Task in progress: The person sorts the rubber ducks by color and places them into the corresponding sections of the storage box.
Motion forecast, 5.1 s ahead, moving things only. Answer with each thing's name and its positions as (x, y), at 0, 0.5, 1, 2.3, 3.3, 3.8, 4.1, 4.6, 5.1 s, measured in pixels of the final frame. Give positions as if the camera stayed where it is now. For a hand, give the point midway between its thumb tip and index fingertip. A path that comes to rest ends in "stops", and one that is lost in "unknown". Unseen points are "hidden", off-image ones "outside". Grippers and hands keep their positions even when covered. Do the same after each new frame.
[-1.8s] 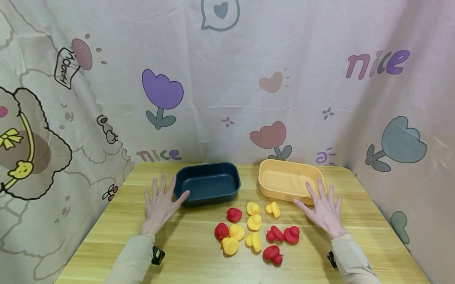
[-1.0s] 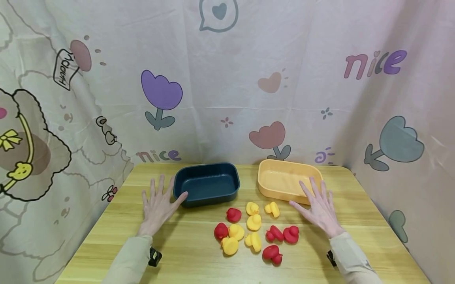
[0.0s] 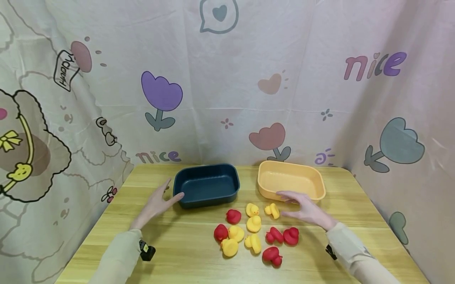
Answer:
yellow rubber duck: (272, 211) (272, 211) (272, 210) (271, 208) (249, 190) (238, 184) (235, 183) (190, 195) (190, 195)
right hand: (276, 207) (271, 213) (269, 214) (269, 215) (245, 195) (233, 189) (229, 186) (232, 181) (238, 187)

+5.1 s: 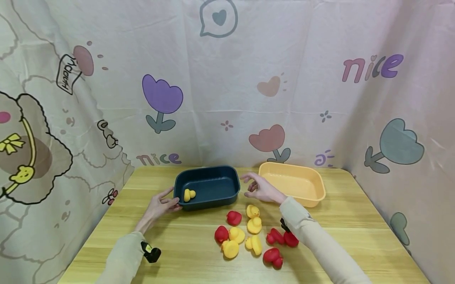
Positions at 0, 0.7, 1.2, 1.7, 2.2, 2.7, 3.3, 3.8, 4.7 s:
yellow rubber duck: (252, 211) (252, 211) (252, 211) (252, 211) (252, 211) (252, 211) (250, 207) (246, 201) (236, 190)
right hand: (238, 188) (246, 204) (248, 209) (249, 212) (249, 213) (249, 212) (248, 208) (243, 202) (232, 192)

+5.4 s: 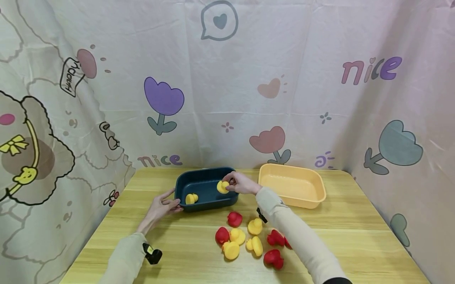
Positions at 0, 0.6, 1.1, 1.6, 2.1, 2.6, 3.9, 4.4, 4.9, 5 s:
yellow rubber duck: (223, 187) (214, 185) (213, 194) stops
right hand: (220, 186) (210, 185) (210, 185) (219, 189) (233, 199) (250, 208) (254, 223) (253, 226) stops

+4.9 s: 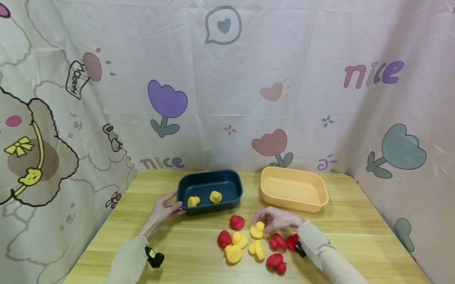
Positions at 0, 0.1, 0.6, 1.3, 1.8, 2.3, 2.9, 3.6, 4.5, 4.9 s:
yellow rubber duck: (257, 230) (257, 230) (257, 228) (254, 218) (249, 209) (242, 199) (234, 191) (226, 186) (231, 189) (228, 192)
right hand: (255, 232) (255, 232) (255, 230) (251, 220) (245, 211) (238, 201) (230, 192) (223, 187) (226, 188) (235, 195)

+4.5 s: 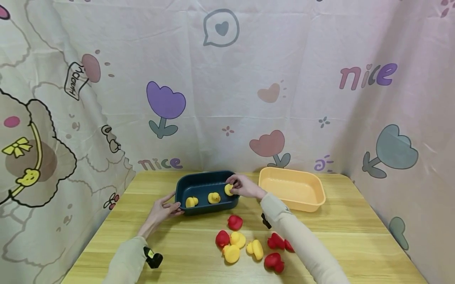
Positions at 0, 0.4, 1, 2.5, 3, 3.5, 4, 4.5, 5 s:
yellow rubber duck: (255, 249) (255, 249) (255, 249) (255, 249) (255, 248) (254, 249) (253, 247) (252, 240) (248, 229)
right hand: (224, 189) (233, 195) (245, 211) (252, 250) (250, 253) (250, 254) (249, 251) (248, 245) (245, 233)

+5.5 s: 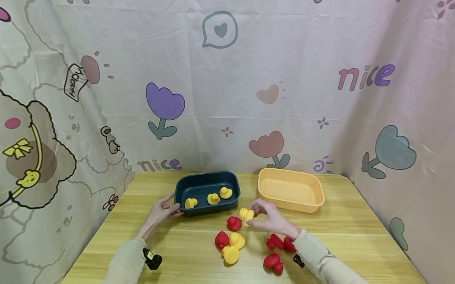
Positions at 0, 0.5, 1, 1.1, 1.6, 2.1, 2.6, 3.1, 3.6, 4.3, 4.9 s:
yellow rubber duck: (246, 215) (243, 205) (235, 196) (233, 195) (226, 188) (222, 184) (226, 200) stops
right hand: (243, 220) (239, 211) (231, 200) (229, 198) (221, 192) (218, 187) (219, 185) (220, 186) (225, 198) (228, 221) (228, 236)

